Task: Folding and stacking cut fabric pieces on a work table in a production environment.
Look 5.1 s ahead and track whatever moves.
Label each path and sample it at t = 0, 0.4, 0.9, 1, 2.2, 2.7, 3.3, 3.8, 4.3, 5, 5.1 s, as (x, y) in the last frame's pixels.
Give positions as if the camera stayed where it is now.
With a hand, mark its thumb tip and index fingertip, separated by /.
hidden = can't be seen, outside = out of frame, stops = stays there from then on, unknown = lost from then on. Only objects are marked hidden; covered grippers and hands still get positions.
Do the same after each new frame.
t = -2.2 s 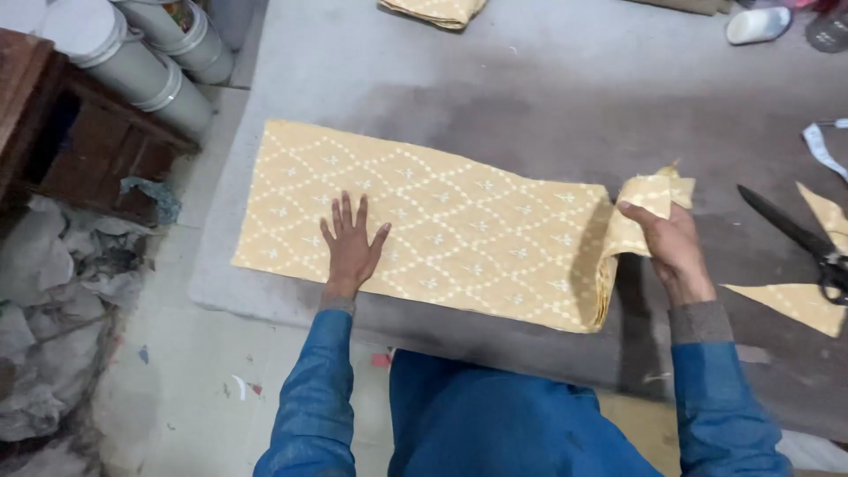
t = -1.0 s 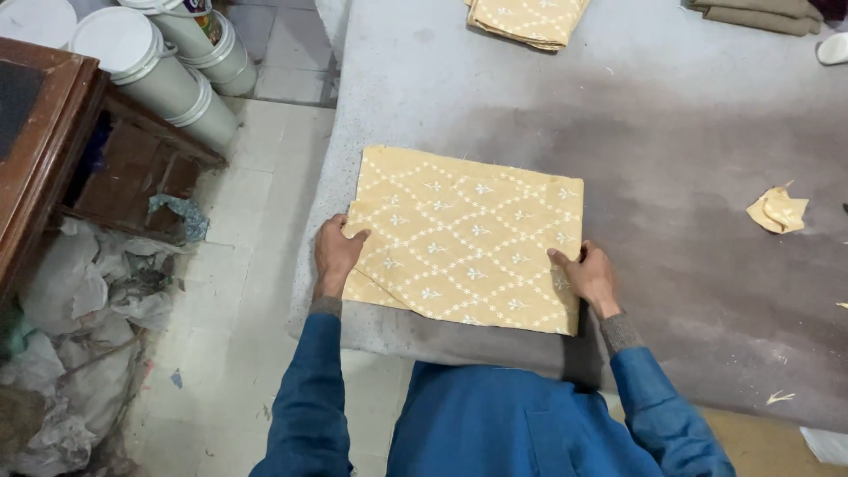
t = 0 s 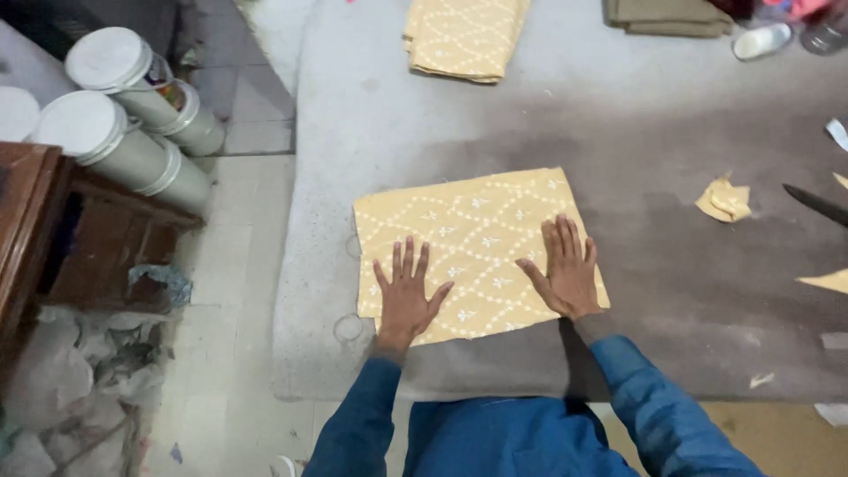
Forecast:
yellow fabric triangle: (831, 281) (831, 281) (831, 281) (831, 281) (703, 275) (759, 254) (789, 249) (778, 277) (767, 305) (701, 309) (698, 295)
yellow fabric triangle: hidden outside outside outside outside outside (800, 230) (762, 238) (760, 244) (847, 206) (828, 220)
wide pale yellow fabric triangle: hidden outside outside outside outside outside (767, 258) hidden hidden (768, 227) (779, 224)
left hand: (453, 281)/(428, 244) (455, 281)/(433, 242) (658, 252)/(634, 229) (706, 233)/(687, 212) (740, 281)/(724, 278) (800, 242)/(781, 229) (834, 244)/(774, 228) (753, 238)/(726, 216) (743, 276)/(730, 270) (694, 288)/(682, 283) (677, 275)/(668, 271)
right hand: (519, 259)/(545, 226) (556, 270)/(569, 228) (738, 269)/(744, 248) (813, 271)/(826, 255) outside outside (843, 242)/(830, 231) (822, 242)/(809, 220) (806, 222)/(797, 214) outside outside

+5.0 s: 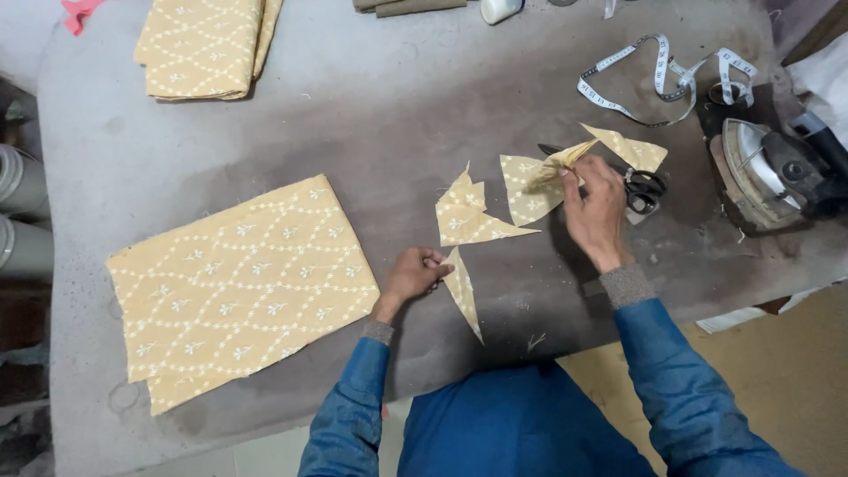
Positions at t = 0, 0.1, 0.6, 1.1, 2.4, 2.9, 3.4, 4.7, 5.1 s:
yellow fabric triangle: (461, 289) (454, 276) (494, 297) (494, 297) (494, 297) (494, 297) (494, 297) hidden hidden
yellow fabric triangle: (562, 162) (551, 177) (445, 253) (440, 264) (470, 277) (469, 271) (476, 282) (483, 292) hidden
yellow fabric triangle: (477, 227) (477, 227) (477, 227) (477, 227) (477, 227) (477, 227) (477, 227) (473, 239) (476, 285)
left hand: (448, 271)/(444, 266) (433, 260)/(428, 258) (431, 253)/(425, 250) (429, 259)/(425, 261) (435, 273)/(424, 289) (451, 279)/(446, 273) (440, 292)/(449, 280) (461, 236)/(450, 238) (457, 297)/(441, 295)
right hand: (566, 174)/(567, 179) (568, 172)/(562, 175) (483, 254)/(481, 254) (487, 296)/(484, 287) (510, 261)/(506, 250) (518, 258)/(509, 245) (522, 285)/(514, 283) (501, 248)/(492, 246) (517, 297)/(505, 293)

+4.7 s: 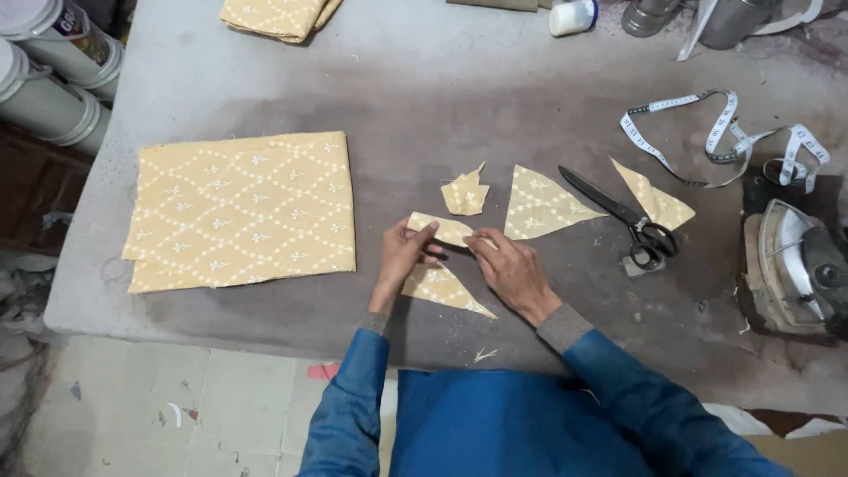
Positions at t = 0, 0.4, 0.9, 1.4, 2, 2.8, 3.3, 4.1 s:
yellow fabric triangle: (444, 231) (437, 278) (441, 284) (457, 297) (457, 297) hidden hidden hidden
wide pale yellow fabric triangle: (541, 204) (541, 204) (541, 204) (526, 214) (474, 267) (446, 283) (470, 302) (470, 302)
yellow fabric triangle: (657, 200) (657, 200) (657, 200) (657, 200) (657, 200) (657, 200) (644, 191) (443, 265)
left hand: (437, 226)/(431, 226) (419, 285)/(407, 279) (427, 284)/(399, 261) (464, 254)/(455, 240) (463, 251)/(466, 249) (408, 288)/(411, 288) (471, 312)/(456, 265) (405, 245)/(446, 264)
right hand: (475, 252)/(468, 247) (479, 307)/(469, 299) (512, 260)/(505, 241) (539, 220)/(543, 203) (513, 269)/(506, 261) (488, 312)/(480, 305) (626, 199)/(650, 176) (472, 291)/(467, 280)

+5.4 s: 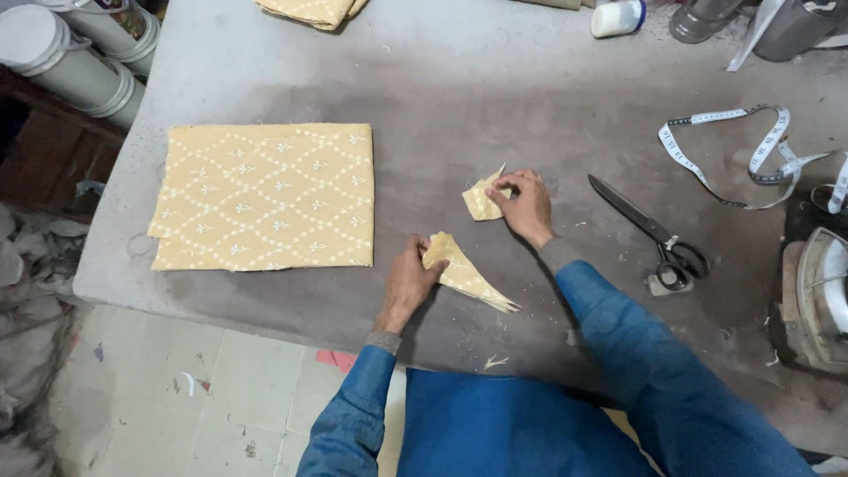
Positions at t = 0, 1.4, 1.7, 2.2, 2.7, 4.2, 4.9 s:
small folded yellow fabric offcuts: (485, 199) (477, 297) (473, 321) (469, 312) (478, 292) (510, 256) (517, 257)
left hand: (446, 265)/(429, 249) (439, 227)/(464, 279) (464, 252)/(459, 291) (462, 268)/(460, 278) (464, 277)/(463, 263) (433, 275)/(413, 278) (447, 263)/(435, 246)
right hand: (489, 193)/(494, 188) (488, 246)/(478, 235) (472, 289)/(469, 248) (480, 280)/(477, 260) (482, 275)/(486, 255) (513, 273)/(519, 259) (461, 265)/(460, 254)

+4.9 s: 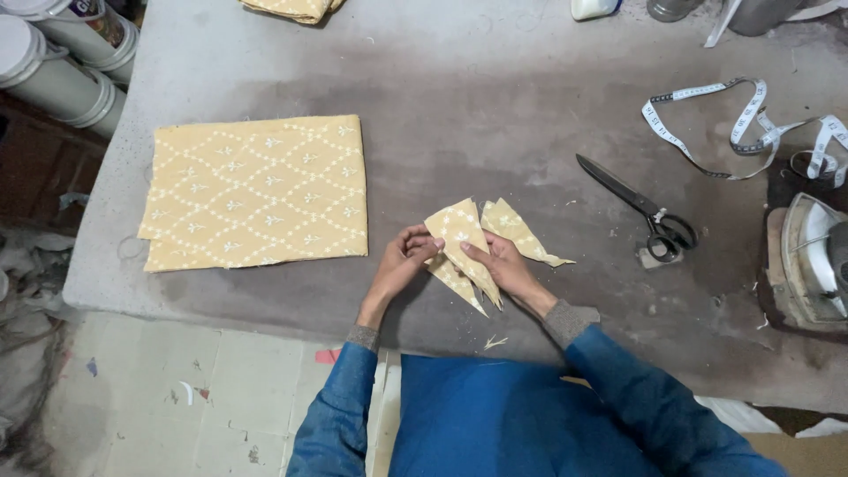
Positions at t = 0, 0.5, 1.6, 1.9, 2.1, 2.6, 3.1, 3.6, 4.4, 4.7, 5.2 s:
small folded yellow fabric offcuts: (514, 231) (514, 231) (514, 231) (514, 231) (514, 231) (514, 231) (514, 231) (514, 231) (514, 231) (521, 230) (496, 212)
yellow fabric triangle: (462, 241) (470, 221) (464, 244) (459, 244) (457, 242) (462, 234) (498, 218) (455, 246) (464, 249) (474, 254) (479, 266)
left hand: (443, 245)/(430, 231) (441, 207)/(467, 230) (437, 240)/(431, 223) (439, 239)/(433, 224) (438, 233)/(430, 224) (429, 219)/(424, 218) (433, 264)/(428, 257) (437, 301)/(450, 293) (437, 239)/(426, 229) (460, 234)/(446, 231) (468, 218)/(461, 212)
right hand: (457, 247)/(455, 236) (497, 236)/(486, 231) (492, 270)/(490, 227) (487, 258)/(489, 240) (483, 257)/(486, 240) (491, 248)/(493, 235) (504, 227)/(509, 218) (473, 267)/(479, 253) (498, 269)/(504, 282) (526, 252)/(528, 242) (495, 256)/(502, 217)

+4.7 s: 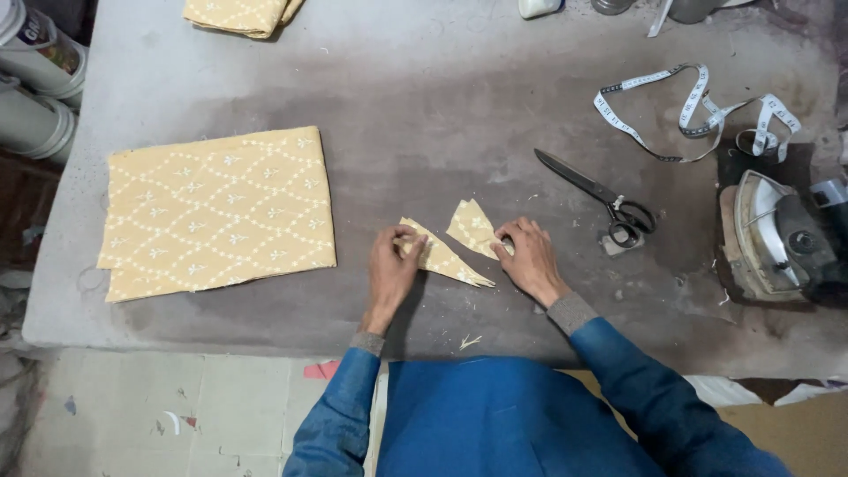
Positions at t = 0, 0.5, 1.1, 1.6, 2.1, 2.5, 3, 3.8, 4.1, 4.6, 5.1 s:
large yellow patterned fabric panel: (219, 212) (219, 212) (219, 212) (219, 212) (219, 212) (219, 212) (219, 212) (203, 212) (185, 210) (152, 207) (139, 211)
small folded yellow fabric offcuts: (474, 229) (444, 213) (429, 232) (419, 225) (426, 252) (428, 255) (426, 256) (422, 232) (437, 234) stops
pale yellow fabric scrap: hidden hidden hidden hidden hidden hidden hidden hidden hidden (344, 263) (374, 257)
left hand: (427, 237)/(414, 235) (433, 221)/(427, 215) (414, 223)/(409, 221) (405, 212)/(396, 209) (413, 251)/(393, 240) (411, 240)/(399, 249) (427, 267)/(417, 248) (306, 260)/(295, 253) (167, 270)/(146, 271) (113, 258)/(96, 257) (121, 256)/(99, 258)
right hand: (496, 249)/(498, 239) (462, 256)/(467, 217) (448, 255)/(451, 249) (450, 244)/(454, 236) (452, 271)/(472, 264) (456, 269)/(465, 260) (445, 275)/(453, 257) (442, 245)/(444, 208) (340, 269)/(332, 254) (286, 273)/(294, 249) (369, 281)/(382, 273)

